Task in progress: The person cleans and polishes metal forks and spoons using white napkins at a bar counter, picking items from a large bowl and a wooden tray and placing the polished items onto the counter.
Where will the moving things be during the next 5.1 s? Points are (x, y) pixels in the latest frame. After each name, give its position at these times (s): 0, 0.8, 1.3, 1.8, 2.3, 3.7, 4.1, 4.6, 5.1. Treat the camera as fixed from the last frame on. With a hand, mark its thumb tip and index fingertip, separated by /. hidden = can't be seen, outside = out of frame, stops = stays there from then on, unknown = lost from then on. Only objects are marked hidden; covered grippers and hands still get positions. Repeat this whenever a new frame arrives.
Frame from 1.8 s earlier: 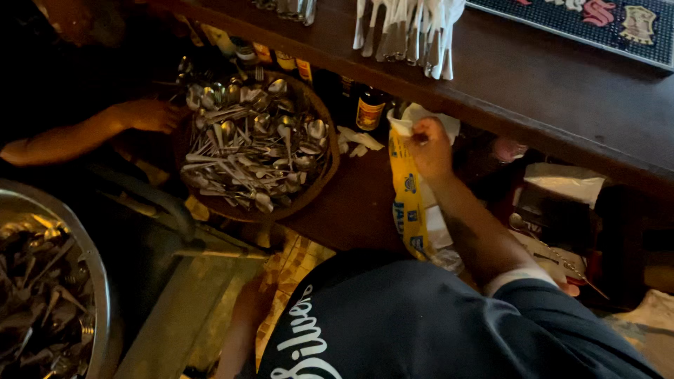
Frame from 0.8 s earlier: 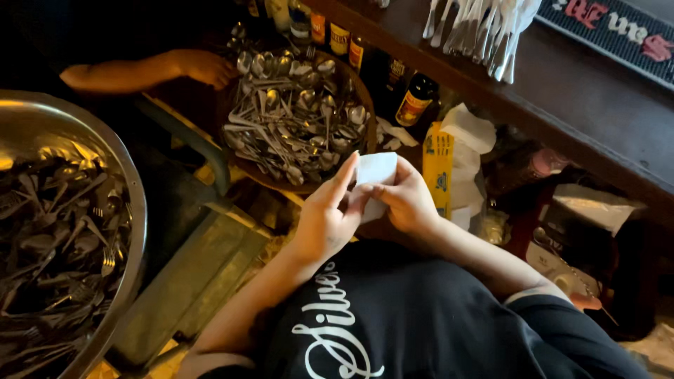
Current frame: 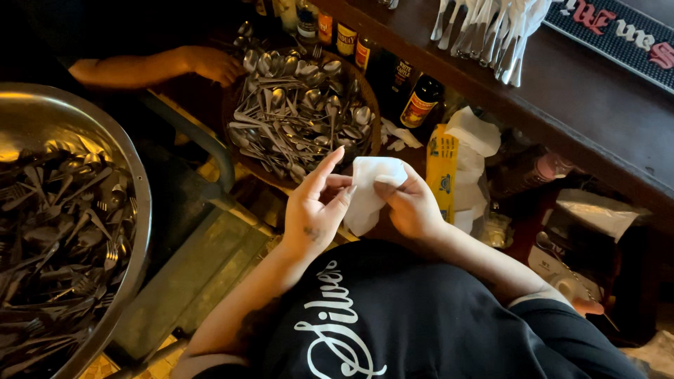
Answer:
white paper napkin: (371, 189) (378, 195) (364, 190) (304, 165) (347, 193) (351, 197) (349, 194) (352, 200) (342, 200)
torn white paper napkin: hidden hidden hidden (373, 200) (372, 207) (378, 226) (380, 244) (380, 195) (396, 188)
left hand: (354, 191)/(340, 151) (357, 191)/(344, 151) (352, 190)/(350, 166) (293, 166)/(301, 167) (334, 187)/(359, 180) (331, 187)/(321, 157) (325, 187)/(306, 159) (330, 192)/(322, 157) (318, 191)/(309, 165)
right hand: (379, 182)/(375, 167) (377, 190)/(383, 172) (374, 190)/(377, 175) (373, 193)/(369, 184) (364, 201)/(364, 183) (368, 212)/(362, 194) (383, 235)/(376, 236) (361, 198)/(363, 182) (393, 176)/(392, 165)

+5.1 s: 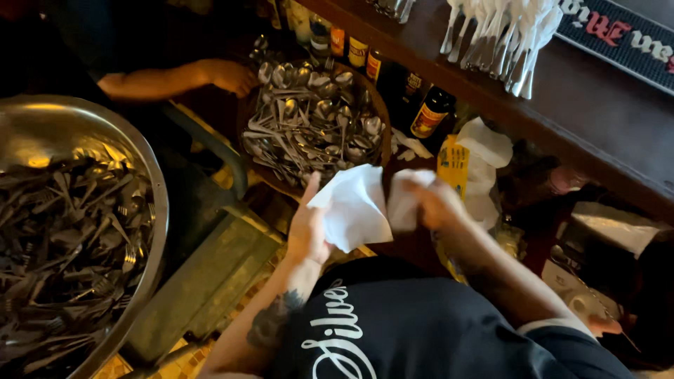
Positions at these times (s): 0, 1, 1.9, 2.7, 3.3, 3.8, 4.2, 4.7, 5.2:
white paper napkin: (353, 207) (297, 239) (264, 231) (266, 228) (268, 221) (287, 219) (317, 226) (325, 247) (325, 249)
metal fork and spoon pair: hidden hidden (356, 126) (358, 121) (349, 146) (381, 156) (398, 191) (398, 219) (378, 248)
left hand: (329, 198)/(321, 174) (283, 238)/(282, 223) (256, 239)/(260, 231) (255, 230)/(256, 221) (257, 222)/(262, 209) (274, 218)/(280, 205) (302, 223)/(306, 210) (317, 243)/(319, 228) (311, 243)/(312, 231)
right hand: (403, 184)/(402, 174) (394, 162)/(396, 152) (357, 112)/(359, 109) (371, 90)/(372, 86) (346, 130)/(353, 126) (397, 119)/(401, 117) (402, 151)/(405, 146) (401, 182)/(396, 175) (375, 229)/(361, 224)

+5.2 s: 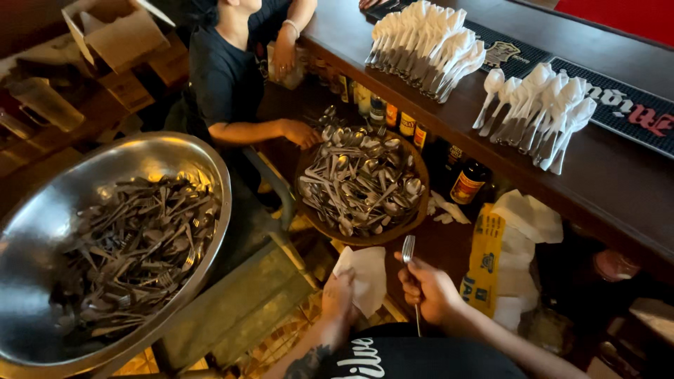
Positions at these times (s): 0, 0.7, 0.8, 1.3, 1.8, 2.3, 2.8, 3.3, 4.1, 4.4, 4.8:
white paper napkin: (362, 277) (349, 272) (344, 272) (342, 255) (364, 240) (365, 249) (372, 259) (364, 263) (382, 266) (401, 232) (435, 191)
metal fork and spoon pair: (413, 282) (387, 278) (378, 283) (369, 273) (383, 263) (383, 263) (377, 271) (374, 276) (400, 268) (421, 239) hidden
left hand: (350, 268)/(352, 258) (335, 264)/(338, 254) (333, 264)/(335, 254) (331, 243)/(338, 223) (335, 216)/(354, 210) (351, 221)/(363, 219) (371, 244)/(380, 218) (365, 250)/(372, 207) (390, 237)/(396, 196) (399, 190)/(426, 200) (432, 176)/(440, 179)
right hand: (412, 263)/(399, 256) (389, 280)/(376, 281) (384, 288)/(370, 291) (378, 286)/(360, 279) (390, 273)/(367, 259) (386, 272)/(367, 257) (393, 256)/(408, 238) (389, 267)/(384, 253) (395, 232)/(402, 225) (417, 204)/(424, 201) (438, 163)/(442, 164)

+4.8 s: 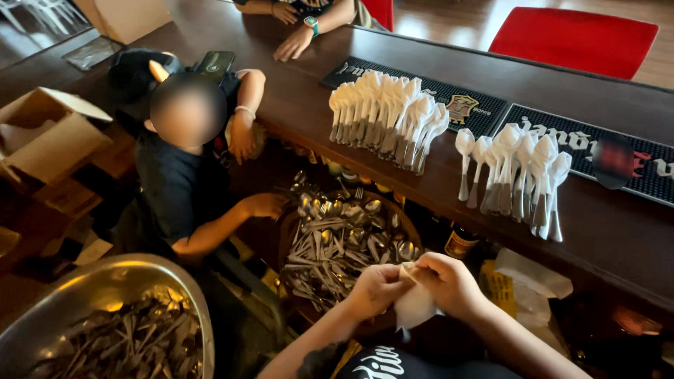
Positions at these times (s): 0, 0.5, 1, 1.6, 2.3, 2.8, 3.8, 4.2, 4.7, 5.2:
white paper napkin: (415, 300) (417, 262) (408, 254) (395, 254) (381, 280) (363, 306) (354, 310) (351, 308) (353, 308) (355, 319)
metal fork and spoon pair: hidden hidden hidden hidden (397, 283) (384, 318) (383, 338) (386, 344) (388, 339) (388, 351)
left hand: (409, 281)/(417, 281) (393, 297)/(396, 289) (408, 243)/(417, 245) (396, 249)/(405, 245) (381, 271)/(386, 261) (360, 296)/(365, 292) (365, 325)/(372, 314) (373, 327)/(377, 323) (379, 331)/(382, 329) (380, 340)/(385, 338)
right hand: (412, 272)/(416, 271) (419, 248)/(420, 238) (410, 246)/(420, 253) (406, 273)/(403, 257) (400, 303)/(399, 285) (393, 327)/(395, 347) (397, 350)/(398, 365) (394, 362)/(393, 378) (404, 362)/(403, 370) (401, 370)/outside

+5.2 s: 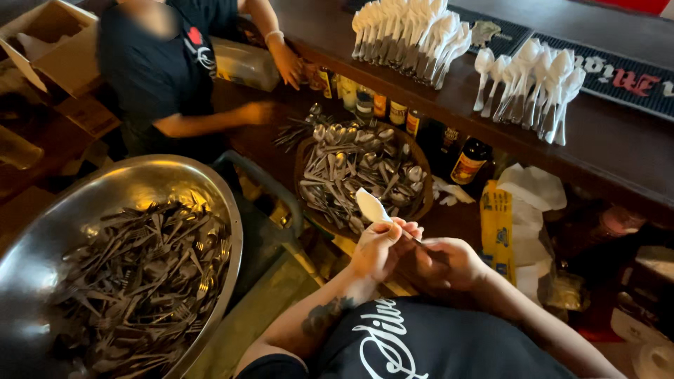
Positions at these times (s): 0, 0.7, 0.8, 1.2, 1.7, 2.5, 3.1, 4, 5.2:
white paper napkin: (372, 207) (379, 211) (378, 211) (369, 221) (370, 227) (375, 223) (378, 222) (386, 186) hidden
metal fork and spoon pair: (402, 232) (401, 239) (401, 238) (396, 242) (400, 249) (403, 247) (412, 246) (418, 207) hidden
left hand: (395, 224)/(399, 223) (396, 233)/(401, 234) (396, 232)/(404, 234) (393, 236)/(399, 237) (396, 245)/(400, 247) (402, 244)/(407, 246) (409, 241)/(412, 246) (419, 209)/(424, 210) (327, 261)/(332, 257)
right hand: (414, 246)/(411, 259) (408, 265)/(409, 276) (412, 260)/(411, 270) (418, 258)/(413, 262) (412, 267)/(421, 281) (422, 256)/(427, 273) (424, 262)/(421, 265) (435, 224)/(438, 217) (529, 106)/(545, 97)

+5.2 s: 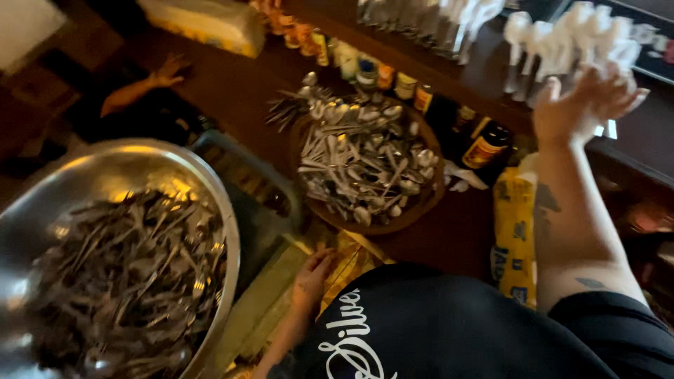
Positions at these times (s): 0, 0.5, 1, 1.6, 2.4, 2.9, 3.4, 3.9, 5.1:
left hand: (328, 258)/(333, 252) (300, 284)/(304, 277) (299, 282)/(303, 276) (354, 266)/(359, 256) (383, 278)/(384, 269) (383, 266)/(386, 257) (383, 265)/(385, 256) (375, 267)/(377, 258) (394, 255)/(397, 247)

